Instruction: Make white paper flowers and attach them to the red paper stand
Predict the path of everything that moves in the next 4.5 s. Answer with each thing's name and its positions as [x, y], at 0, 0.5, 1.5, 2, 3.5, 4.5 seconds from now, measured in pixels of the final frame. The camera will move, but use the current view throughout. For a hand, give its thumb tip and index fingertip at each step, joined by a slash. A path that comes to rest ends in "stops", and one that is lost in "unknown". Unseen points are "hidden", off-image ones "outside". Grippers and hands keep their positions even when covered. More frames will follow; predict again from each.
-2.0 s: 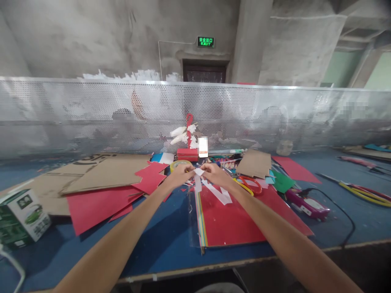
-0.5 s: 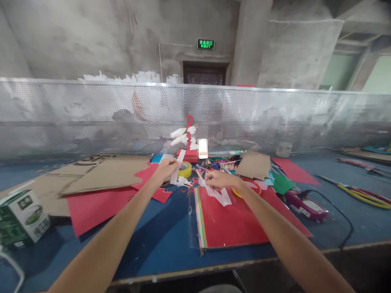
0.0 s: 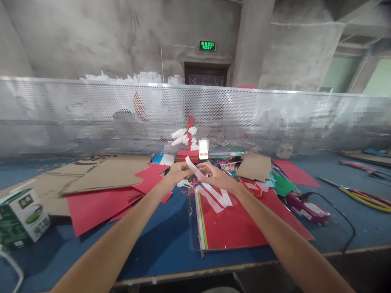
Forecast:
white paper strip: [194, 169] [199, 175] [198, 176] [199, 174] [203, 175] [204, 173]
left hand: [197, 171]/[196, 170] [201, 182]/[200, 177] [200, 181]/[199, 184] [201, 180]/[197, 185] [202, 181]/[199, 180] [199, 176]/[201, 175]
right hand: [199, 179]/[198, 169] [201, 182]/[201, 181] [202, 189]/[200, 181] [203, 179]/[202, 180] [204, 172]/[202, 171] [202, 177]/[200, 170]

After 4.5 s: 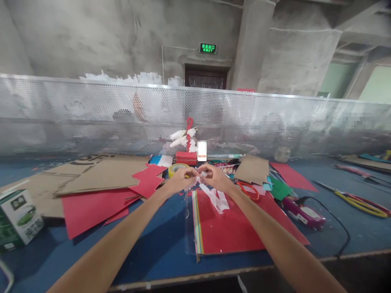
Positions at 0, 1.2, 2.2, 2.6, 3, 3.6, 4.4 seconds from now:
left hand: [197, 179]/[199, 178] [195, 173]/[196, 174] [190, 178]/[195, 178] stops
right hand: [199, 179]/[198, 172] [199, 178]/[197, 177] [197, 181]/[197, 183] [197, 182]/[196, 181] stops

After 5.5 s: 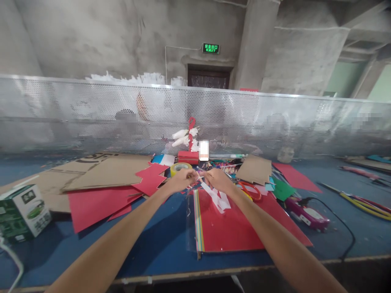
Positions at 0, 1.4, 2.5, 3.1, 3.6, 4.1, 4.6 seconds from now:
white paper strip: [199, 175] [198, 173] [198, 174] [185, 172] [182, 181] stops
white paper strip: [216, 199] [216, 199] [216, 199] [216, 199] [216, 199] [214, 196] [209, 192]
left hand: [199, 178]/[197, 180] [197, 177]/[194, 180] [198, 179]/[195, 181] [185, 174]/[185, 176] [180, 180]/[179, 179] [180, 177]/[180, 177] [198, 183]/[197, 183]
right hand: [201, 172]/[207, 186] [201, 173]/[205, 181] [202, 173]/[205, 181] [204, 172]/[209, 180] [206, 184]/[208, 183] [209, 185]/[204, 180] [207, 178]/[205, 174]

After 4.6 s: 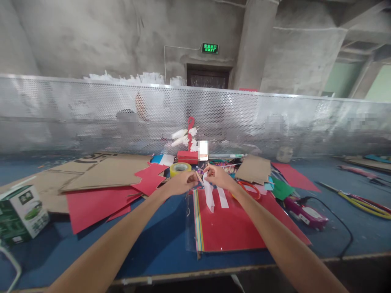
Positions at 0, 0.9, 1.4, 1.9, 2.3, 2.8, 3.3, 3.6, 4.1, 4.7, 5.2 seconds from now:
white paper strip: [208, 192] [208, 180] [210, 173] [206, 174] [203, 182] stops
left hand: [198, 183]/[196, 183] [210, 201]/[210, 202] [210, 203]/[214, 202] [204, 178]/[202, 171] [203, 177]/[196, 172] [202, 176]/[198, 177] [202, 175]/[199, 178] [200, 176]/[197, 178] [201, 176]/[199, 179] [199, 174]/[199, 178] [199, 174]/[199, 176]
right hand: [206, 178]/[204, 174] [211, 170]/[210, 166] [215, 164]/[215, 161] [207, 168]/[208, 162] [204, 171]/[203, 164] [203, 174]/[202, 163] [203, 173]/[203, 164] [203, 173]/[203, 164] [202, 173]/[203, 166] [201, 172]/[201, 174] [200, 173]/[202, 174]

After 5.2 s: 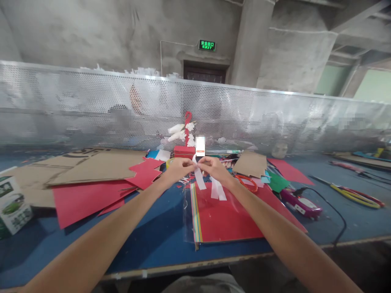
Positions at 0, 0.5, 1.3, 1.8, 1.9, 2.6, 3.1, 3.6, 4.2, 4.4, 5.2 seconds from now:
white paper strip: [198, 173] [197, 173] [195, 169] [196, 170] [196, 170] [221, 150] [214, 160] [208, 170] [205, 174] [204, 174] [199, 172]
white paper strip: hidden hidden hidden hidden hidden [179, 176] [208, 192] [202, 187] [203, 192] stops
left hand: [196, 166]/[196, 169] [198, 167]/[196, 170] [196, 166]/[191, 166] [195, 168]/[195, 169] [195, 168]/[194, 169] [187, 166]/[185, 168] [204, 183]/[203, 184] [196, 174]/[195, 174] [196, 166]/[194, 170] [197, 168]/[197, 166] [195, 174]/[194, 176]
right hand: [198, 165]/[199, 167] [199, 165]/[199, 167] [200, 164]/[201, 165] [198, 167]/[198, 167] [199, 166]/[200, 167] [225, 148]/[226, 149] [214, 153]/[215, 154] [203, 165]/[203, 166] [201, 172]/[200, 170] [200, 172]/[200, 171] [199, 174]/[200, 172]

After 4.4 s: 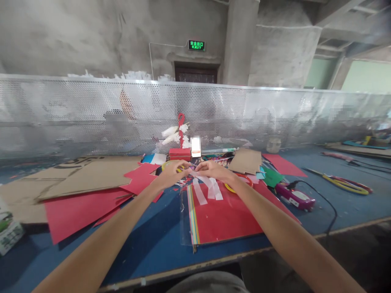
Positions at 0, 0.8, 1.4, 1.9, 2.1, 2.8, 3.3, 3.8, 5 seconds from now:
white paper strip: [199, 175] [194, 173] [196, 173] [197, 171] [198, 169] [197, 165] [197, 165] [195, 169] [192, 171]
left hand: [192, 170]/[192, 168] [191, 175]/[190, 178] [193, 178]/[190, 181] [194, 179]/[192, 181] [193, 178]/[191, 180] [195, 176]/[193, 172] [197, 175]/[198, 174] [195, 171]/[193, 170] [190, 169]/[190, 169]
right hand: [196, 174]/[195, 173] [194, 176]/[196, 173] [196, 178]/[193, 178] [194, 174]/[192, 175] [194, 172]/[193, 173] [196, 167]/[198, 169] [197, 169]/[197, 169] [199, 167]/[195, 161] [192, 174]/[192, 169]

